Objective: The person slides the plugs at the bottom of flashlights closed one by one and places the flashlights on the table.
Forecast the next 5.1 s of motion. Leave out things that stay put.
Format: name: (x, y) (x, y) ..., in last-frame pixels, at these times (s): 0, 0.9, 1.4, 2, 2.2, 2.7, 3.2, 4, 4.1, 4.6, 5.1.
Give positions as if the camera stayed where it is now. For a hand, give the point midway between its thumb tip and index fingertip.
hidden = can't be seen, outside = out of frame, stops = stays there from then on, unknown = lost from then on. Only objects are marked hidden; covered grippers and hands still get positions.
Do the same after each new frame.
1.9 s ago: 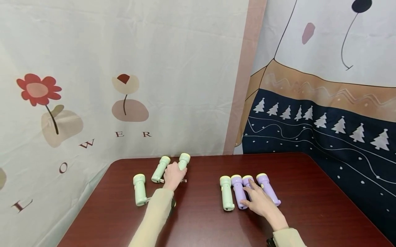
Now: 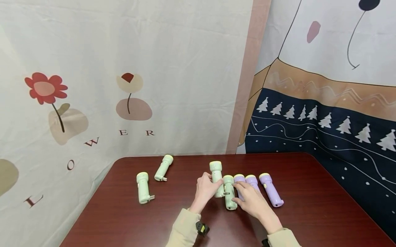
right hand: (227, 193) (222, 194) (224, 192) (224, 194) (223, 193) (223, 194) (222, 195) (220, 196) stops

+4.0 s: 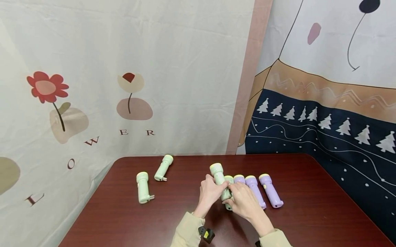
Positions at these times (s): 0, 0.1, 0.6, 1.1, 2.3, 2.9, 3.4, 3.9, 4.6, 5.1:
pale green flashlight: (221, 181) (221, 181) (221, 181) (220, 181) (215, 192) stops
left hand: (217, 183) (217, 183) (217, 184) (216, 183) (211, 190) (204, 191) (174, 174) (163, 166) (158, 167) (157, 169)
right hand: (220, 196) (220, 196) (220, 196) (219, 194) (222, 196) (212, 193) (206, 197) (205, 202) stops

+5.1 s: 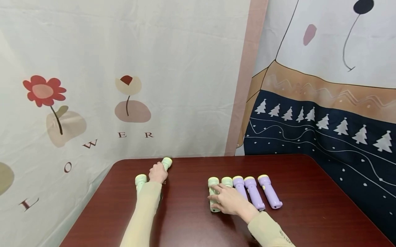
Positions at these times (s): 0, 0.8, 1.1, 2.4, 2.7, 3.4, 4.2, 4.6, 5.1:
pale green flashlight: (163, 169) (166, 173) (171, 173) (195, 178) (199, 178) (203, 180) stops
left hand: (156, 171) (161, 175) (165, 175) (190, 179) (194, 179) (197, 181) (199, 183) stops
right hand: (204, 203) (205, 203) (204, 203) (203, 194) (202, 193) (202, 194) (206, 197) stops

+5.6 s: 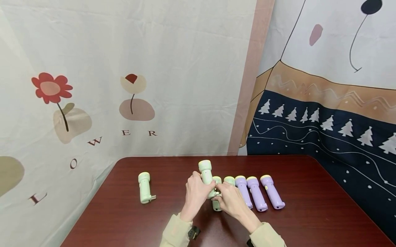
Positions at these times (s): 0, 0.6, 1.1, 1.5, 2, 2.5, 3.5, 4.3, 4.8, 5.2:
pale green flashlight: (208, 178) (208, 178) (208, 179) (208, 179) (207, 179) (202, 186) (205, 193) stops
left hand: (203, 182) (203, 182) (203, 181) (203, 181) (203, 182) (197, 186) (200, 192) (169, 176) (139, 181) (142, 189)
right hand: (209, 196) (208, 196) (208, 196) (206, 196) (205, 196) (213, 194) (217, 198) (219, 196) stops

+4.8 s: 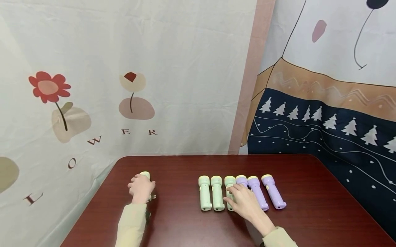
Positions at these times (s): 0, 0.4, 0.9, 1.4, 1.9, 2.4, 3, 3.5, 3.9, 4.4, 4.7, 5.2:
pale green flashlight: (145, 187) (145, 187) (146, 187) (161, 181) (186, 179) (200, 179) (209, 179) stops
left hand: (139, 181) (142, 188) (142, 189) (156, 183) (181, 180) (194, 180) (204, 181) stops

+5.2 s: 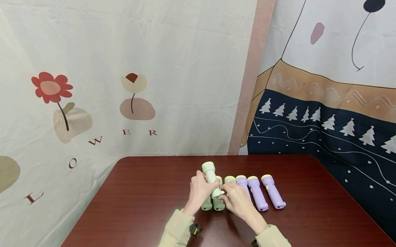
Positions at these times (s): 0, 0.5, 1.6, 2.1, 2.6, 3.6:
pale green flashlight: (212, 180) (212, 180) (212, 180) (212, 180) (212, 181) (195, 189)
left hand: (207, 181) (207, 181) (206, 181) (206, 182) (206, 182) (189, 187)

